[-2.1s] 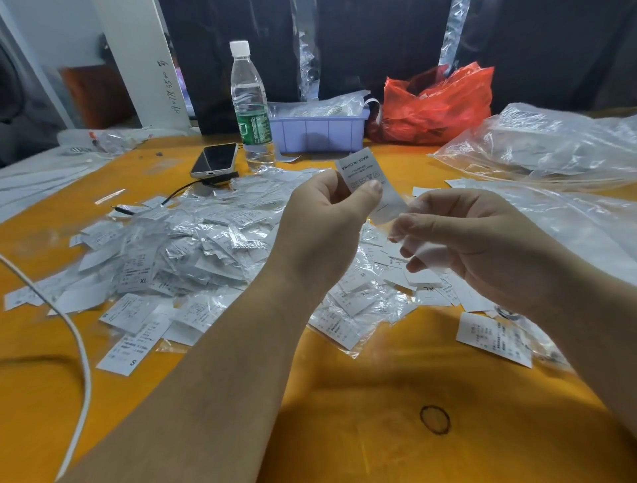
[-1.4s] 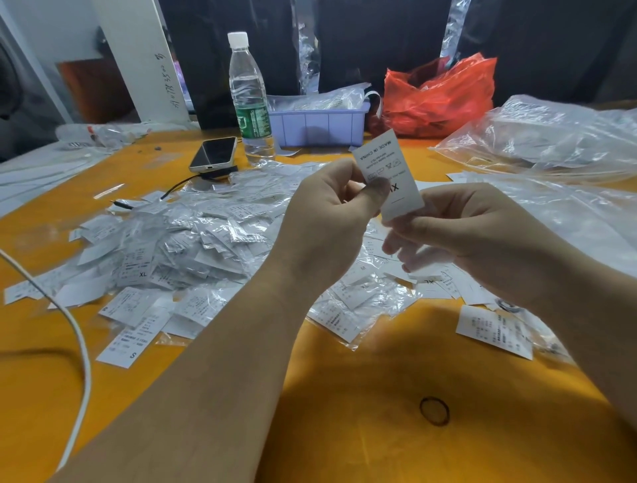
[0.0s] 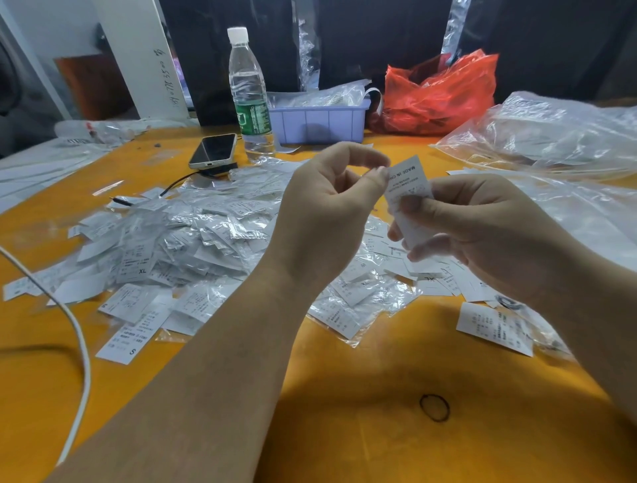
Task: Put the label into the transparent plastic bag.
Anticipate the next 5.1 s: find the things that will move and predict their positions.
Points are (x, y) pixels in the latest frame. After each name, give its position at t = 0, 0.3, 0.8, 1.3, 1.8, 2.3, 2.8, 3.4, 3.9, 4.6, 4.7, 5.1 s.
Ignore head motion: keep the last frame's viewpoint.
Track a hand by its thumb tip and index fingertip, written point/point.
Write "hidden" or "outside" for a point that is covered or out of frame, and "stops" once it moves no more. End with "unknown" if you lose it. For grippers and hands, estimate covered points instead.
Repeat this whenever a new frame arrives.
white XL size label: (411, 202) (427, 224) (426, 225) hidden hidden hidden hidden hidden hidden hidden hidden hidden
white L size label: hidden hidden hidden hidden (430, 214) (424, 215) (424, 213) (425, 211) (410, 218) (416, 227) (417, 227) (445, 241)
white printed label: hidden hidden hidden hidden hidden hidden (411, 252) (414, 280) stops
left hand: (386, 167)/(394, 168) (393, 189)/(407, 196) (400, 196)/(391, 210) (325, 212)/(318, 193) (396, 207)/(391, 220) (410, 206)/(410, 219) (387, 227)/(383, 229) (413, 205)/(404, 219) (417, 237)/(396, 247) (397, 221)/(404, 219) (395, 218)/(404, 215) (423, 240)/(431, 239)
right hand: (406, 204)/(382, 208) (405, 204)/(389, 221) (409, 197)/(386, 215) (409, 263)/(402, 233) (403, 225)/(410, 223) (403, 225)/(397, 223) (412, 207)/(401, 205) (415, 210)/(393, 196) (435, 184)/(410, 177) (424, 206)/(417, 181) (423, 209)/(416, 185) (464, 187)/(445, 158)

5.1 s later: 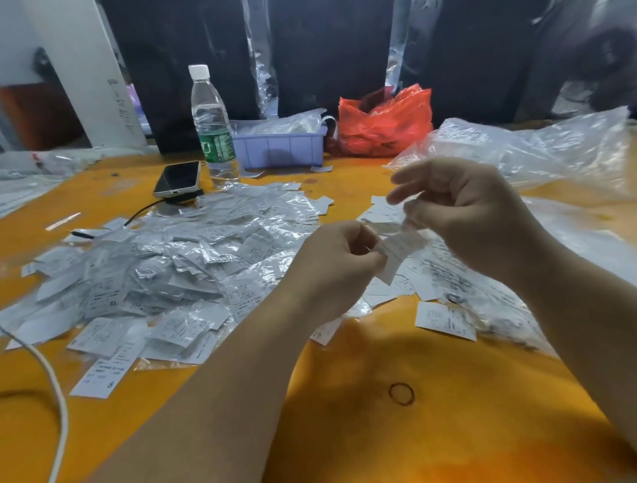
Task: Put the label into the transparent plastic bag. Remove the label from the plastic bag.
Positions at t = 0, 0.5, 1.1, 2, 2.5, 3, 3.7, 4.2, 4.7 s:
white L size label: (398, 251) (417, 260) (379, 228) (366, 248) (348, 237) hidden hidden (345, 226) (328, 203)
small transparent plastic bag: hidden hidden (432, 223) (380, 229) (361, 212) (356, 211) (375, 219) (372, 220) (370, 236)
left hand: (380, 251)/(387, 250) (401, 270)/(397, 269) (371, 246)/(378, 238) (365, 230)/(369, 244) (343, 213)/(353, 233) (345, 212)/(352, 233) (375, 220)/(367, 239) (331, 224)/(349, 217) (326, 209)/(318, 182)
right hand: (409, 205)/(390, 182) (492, 288)/(489, 289) (466, 237)/(457, 209) (385, 213)/(386, 185) (376, 217)/(373, 218) (417, 241)/(399, 217) (379, 221)/(382, 218) (379, 220)/(392, 221) (375, 234)/(361, 231)

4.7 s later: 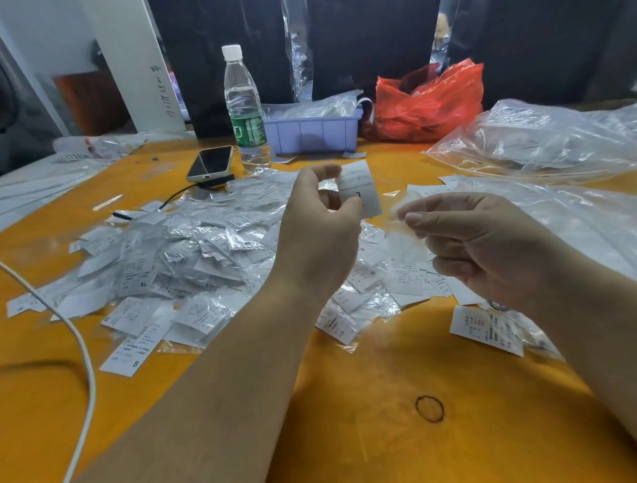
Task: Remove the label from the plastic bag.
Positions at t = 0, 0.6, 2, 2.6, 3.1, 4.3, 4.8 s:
small transparent plastic bag: (404, 229) (411, 212) (397, 238) (403, 261) (408, 257) (417, 233) (416, 234)
left hand: (356, 197)/(348, 167) (352, 203)/(364, 190) (393, 239)/(397, 220) (396, 256)/(402, 244) (370, 201)/(358, 162) (358, 202)/(355, 191) (372, 208)/(374, 196)
right hand: (409, 228)/(394, 223) (419, 209)/(423, 205) (399, 254)/(402, 253) (406, 292)/(408, 285) (410, 255)/(396, 257) (406, 218)/(405, 228) (406, 215)/(406, 227)

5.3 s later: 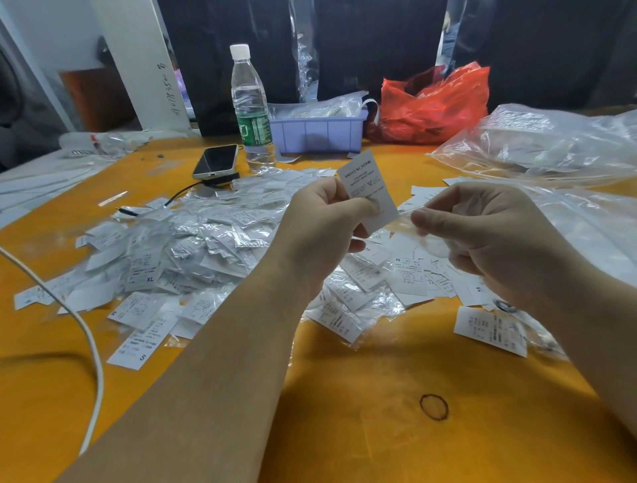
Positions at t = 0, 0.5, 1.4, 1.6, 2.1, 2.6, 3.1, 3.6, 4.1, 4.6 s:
right hand: (414, 216)/(422, 224) (419, 218)/(435, 212) (414, 234)/(416, 204) (414, 235)/(415, 205) (414, 235)/(415, 204) (412, 236)/(412, 205) (410, 240)/(408, 209) (410, 232)/(407, 201) (409, 228)/(407, 201) (410, 225)/(405, 202)

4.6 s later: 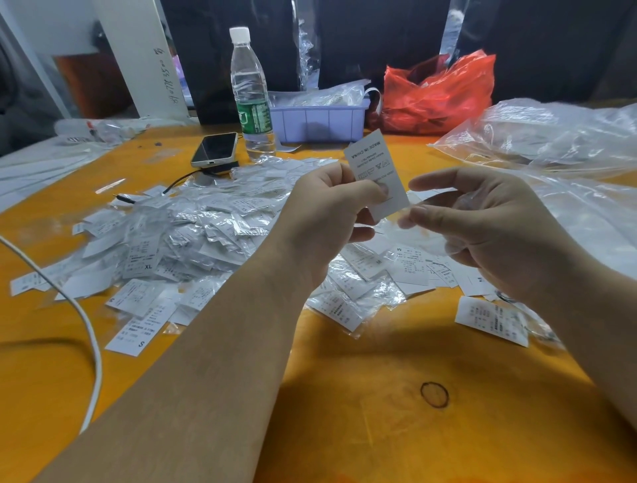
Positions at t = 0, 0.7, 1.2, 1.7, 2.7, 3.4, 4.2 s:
white L size label: (377, 174) (398, 170) (423, 165) (435, 160) (436, 158) (437, 164) (442, 166)
small transparent plastic bag: (425, 221) (418, 225) (415, 227) (403, 227) (398, 231) (395, 230) (399, 235)
left hand: (379, 194)/(384, 186) (401, 199)/(398, 204) (400, 206)/(396, 210) (393, 217)/(383, 207) (413, 212)/(406, 209) (406, 206)/(404, 207) (404, 205)/(409, 208)
right hand: (414, 212)/(408, 189) (422, 203)/(413, 204) (422, 201)/(427, 199) (436, 185)/(440, 187) (438, 197)/(434, 208) (428, 200)/(407, 208) (437, 200)/(416, 202)

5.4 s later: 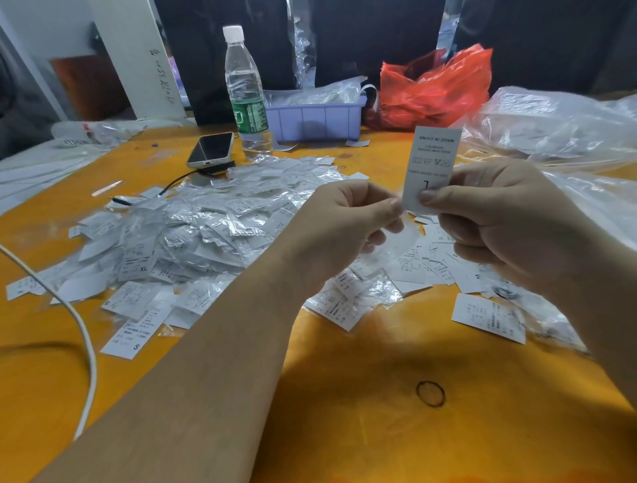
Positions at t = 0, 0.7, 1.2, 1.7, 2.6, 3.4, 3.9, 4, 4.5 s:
white L size label: (431, 170) (445, 153) (441, 168) (426, 187) (441, 172) (437, 174) (433, 177) (433, 179) (436, 175)
small transparent plastic bag: (393, 235) (386, 237) (388, 237) (387, 235) (389, 233) (393, 236) (388, 247) (388, 247) (395, 243)
left hand: (399, 204)/(402, 214) (403, 207)/(396, 217) (400, 211)/(393, 215) (402, 205)/(388, 209) (394, 203)/(402, 208) (403, 209)/(404, 216) (404, 218)/(403, 228) (406, 220)/(404, 229) (411, 212)/(409, 220)
right hand: (421, 195)/(403, 198) (431, 183)/(416, 189) (432, 188)/(420, 197) (414, 215)/(399, 205) (416, 207)/(405, 203) (414, 213)/(398, 208) (421, 203)/(398, 203) (432, 196)/(404, 197) (423, 193)/(409, 193)

